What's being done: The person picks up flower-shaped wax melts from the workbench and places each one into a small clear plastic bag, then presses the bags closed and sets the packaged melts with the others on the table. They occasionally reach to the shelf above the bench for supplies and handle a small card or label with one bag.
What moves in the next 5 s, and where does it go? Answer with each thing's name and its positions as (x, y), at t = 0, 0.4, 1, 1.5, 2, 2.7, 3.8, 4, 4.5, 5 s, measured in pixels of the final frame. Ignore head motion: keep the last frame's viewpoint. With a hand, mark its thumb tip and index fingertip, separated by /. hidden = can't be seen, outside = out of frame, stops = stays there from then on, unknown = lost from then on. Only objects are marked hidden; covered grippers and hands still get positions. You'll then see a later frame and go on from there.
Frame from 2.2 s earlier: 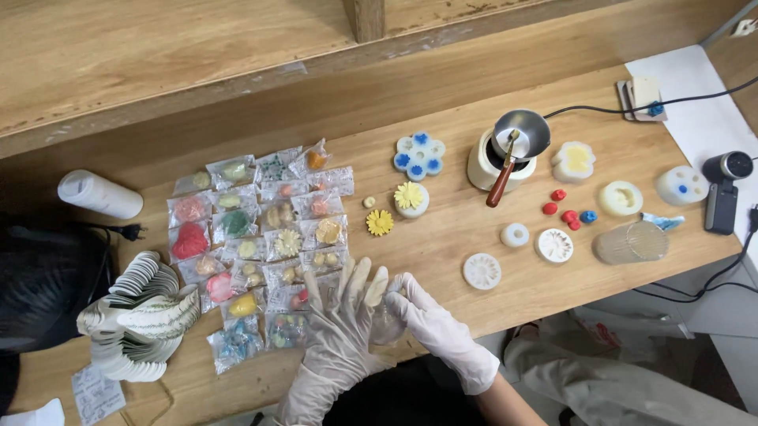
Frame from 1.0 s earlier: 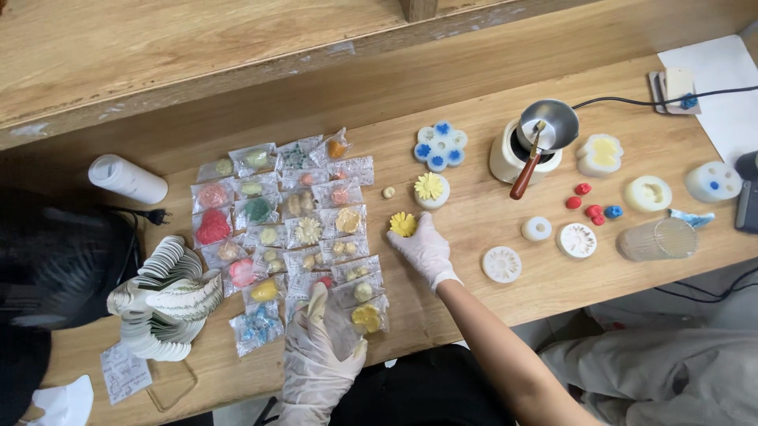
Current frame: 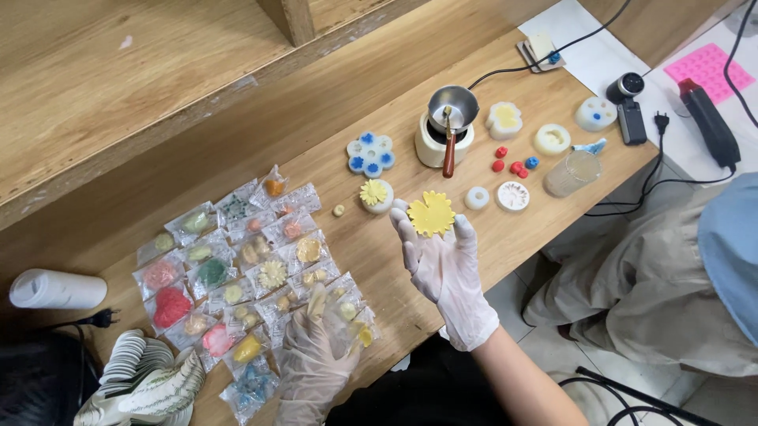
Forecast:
yellow flower wax melt: (431, 214) (465, 229) (482, 208) (442, 212) (425, 230) (446, 241) (443, 227) (434, 229) (433, 232) (399, 283)
small clear printed plastic bag: (339, 327) (354, 320) (365, 311) (350, 312) (348, 323) (346, 318) (348, 315) (347, 315) (350, 320) (373, 300)
left hand: (361, 344)/(316, 280) (375, 341)/(336, 277) (388, 330)/(350, 276) (375, 335)/(333, 284) (368, 349)/(336, 289) (366, 342)/(332, 283) (366, 341)/(337, 285) (368, 341)/(338, 283) (370, 347)/(339, 287) (396, 320)/(343, 260)
right hand: (463, 217)/(403, 203) (493, 232)/(433, 222) (509, 209)/(471, 195) (453, 239)/(444, 173) (424, 258)/(425, 199) (465, 219)/(434, 207) (472, 217)/(439, 203) (452, 219)/(438, 214) (458, 228)/(434, 215) (420, 271)/(401, 251)

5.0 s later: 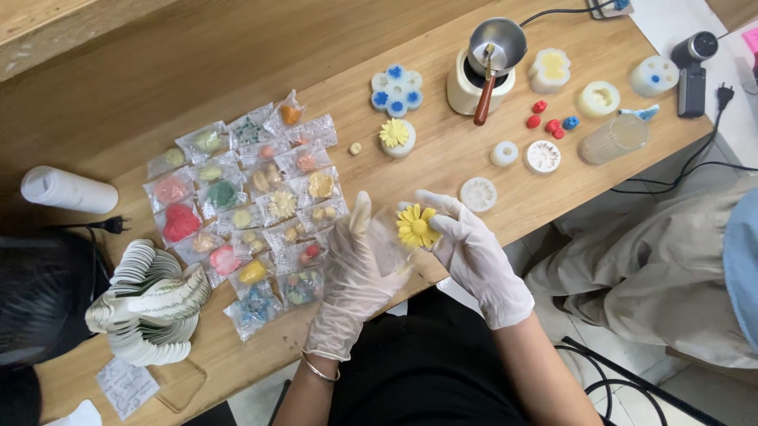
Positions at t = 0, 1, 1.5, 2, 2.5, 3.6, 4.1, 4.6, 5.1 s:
yellow flower wax melt: (417, 226) (413, 273) (389, 273) (365, 272) (340, 272) (462, 282) (473, 279) (425, 290) (330, 327)
small clear printed plastic bag: (388, 243) (410, 278) (415, 290) (380, 274) (356, 273) (457, 273) (469, 269) (425, 290) (328, 325)
left hand: (410, 265)/(361, 197) (420, 282)/(400, 228) (424, 308)/(423, 238) (339, 278)/(335, 247) (344, 287)/(338, 259) (447, 272)/(429, 237) (483, 290)/(473, 260) (426, 312)/(406, 284) (328, 334)/(312, 318)
right hand: (440, 216)/(422, 195) (414, 261)/(419, 226) (416, 272)/(403, 258) (396, 269)/(389, 250) (397, 270)/(393, 249) (480, 266)/(474, 253) (481, 246)/(472, 238) (437, 254)/(430, 255) (345, 300)/(343, 300)

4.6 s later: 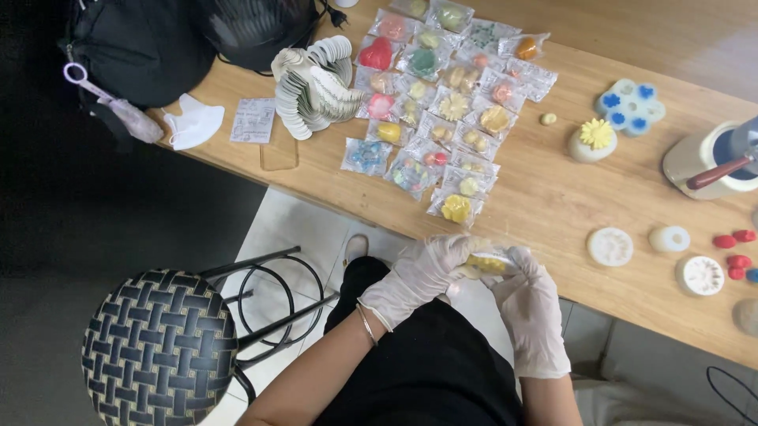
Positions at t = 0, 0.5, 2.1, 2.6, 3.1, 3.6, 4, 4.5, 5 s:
yellow flower wax melt: (487, 264) (388, 223) (388, 190) hidden hidden hidden hidden hidden hidden
small clear printed plastic bag: (487, 264) (389, 221) (388, 188) hidden hidden hidden hidden hidden hidden
small clear printed plastic bag: hidden hidden hidden hidden hidden hidden outside outside (324, 203)
left hand: (472, 276)/(484, 242) (383, 224)/(382, 206) unknown
right hand: (521, 252)/(514, 248) (416, 217)/(413, 216) (403, 194)/(404, 184) (283, 28)/(284, 28) outside outside outside outside (378, 193)/(379, 193)

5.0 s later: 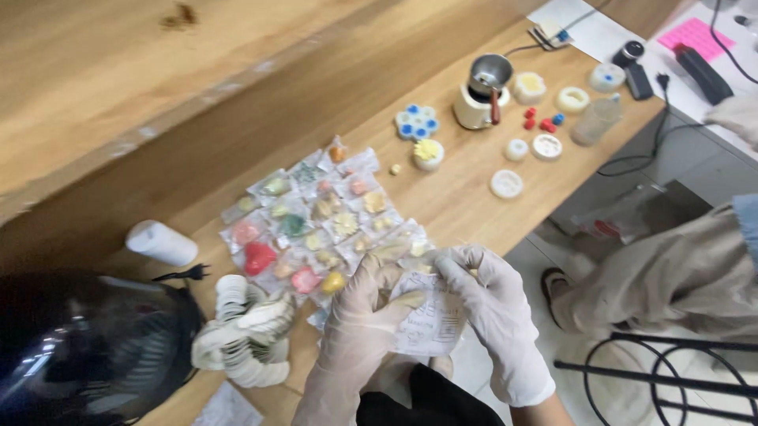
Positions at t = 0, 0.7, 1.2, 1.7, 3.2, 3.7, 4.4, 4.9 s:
small clear printed plastic bag: (425, 314) (512, 309) (481, 300) (447, 286) (469, 224) (474, 219) (485, 212) (448, 222)
left hand: (419, 306)/(403, 245) (498, 271)/(497, 271) unknown
right hand: (439, 266)/(432, 268) (535, 278)/(537, 255) (488, 288)/(486, 288) (471, 257)/(477, 261) (482, 213)/(482, 214) unknown

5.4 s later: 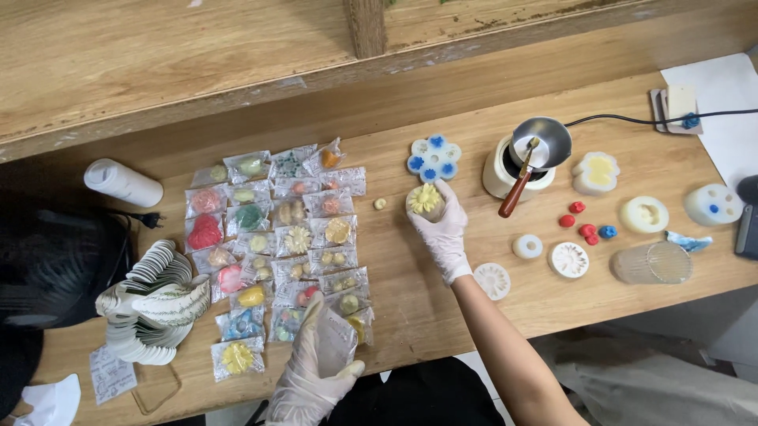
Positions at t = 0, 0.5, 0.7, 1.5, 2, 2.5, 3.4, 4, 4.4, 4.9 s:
pale yellow daisy wax melt: (424, 199) (432, 210) (404, 230) (443, 253) (430, 255) (451, 257) (472, 254) (486, 263) (465, 289) (469, 272)
small clear printed plastic bag: (335, 338) (339, 324) (324, 330) (331, 333) (339, 328) (344, 326) (357, 327) stops
left hand: (359, 365)/(315, 293) (354, 361)/(328, 280) (338, 366)/(318, 287) (340, 372)/(333, 288) (349, 364)/(337, 284) (354, 364)/(340, 284) (368, 363)/(358, 283) stops
right hand: (409, 213)/(437, 182) (425, 239)/(440, 163) (403, 264)/(418, 175) (491, 257)/(453, 206) (431, 274)/(463, 204) (430, 256)/(472, 213) (505, 258)/(483, 217) (518, 273)/(494, 224) (465, 302)/(472, 238) (508, 275)/(477, 237)

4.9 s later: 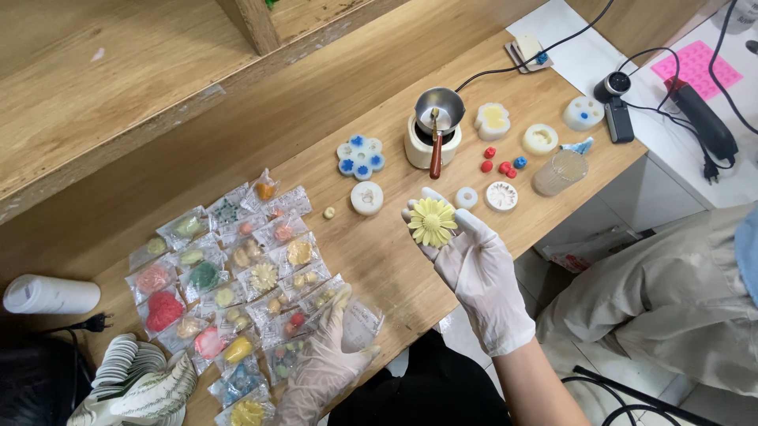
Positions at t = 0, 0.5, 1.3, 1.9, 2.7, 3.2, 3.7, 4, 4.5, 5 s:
pale yellow daisy wax melt: (431, 221) (445, 211) (491, 206) (495, 194) (453, 185) (427, 210) (397, 252) (401, 271) (397, 255) (402, 277)
small clear printed plastic bag: (360, 324) (365, 324) (398, 310) (409, 302) (413, 260) (400, 235) (399, 250) (408, 264) (397, 257) (410, 272)
left hand: (379, 352)/(344, 284) (383, 348)/(351, 280) (413, 338)/(382, 269) (424, 325)/(388, 260) (443, 277)/(361, 226) (415, 264)/(360, 198) (412, 274)/(364, 214) (421, 285)/(370, 225) (360, 261)/(357, 258) (397, 274)/(393, 270)
right hand: (462, 212)/(426, 195) (477, 207)/(447, 183) (527, 200)/(479, 180) (522, 203)/(495, 167) (476, 174)/(446, 167) (444, 199)/(425, 183) (400, 236)/(389, 228) (404, 260)/(390, 249) (419, 242)/(411, 232) (424, 266)/(397, 235)

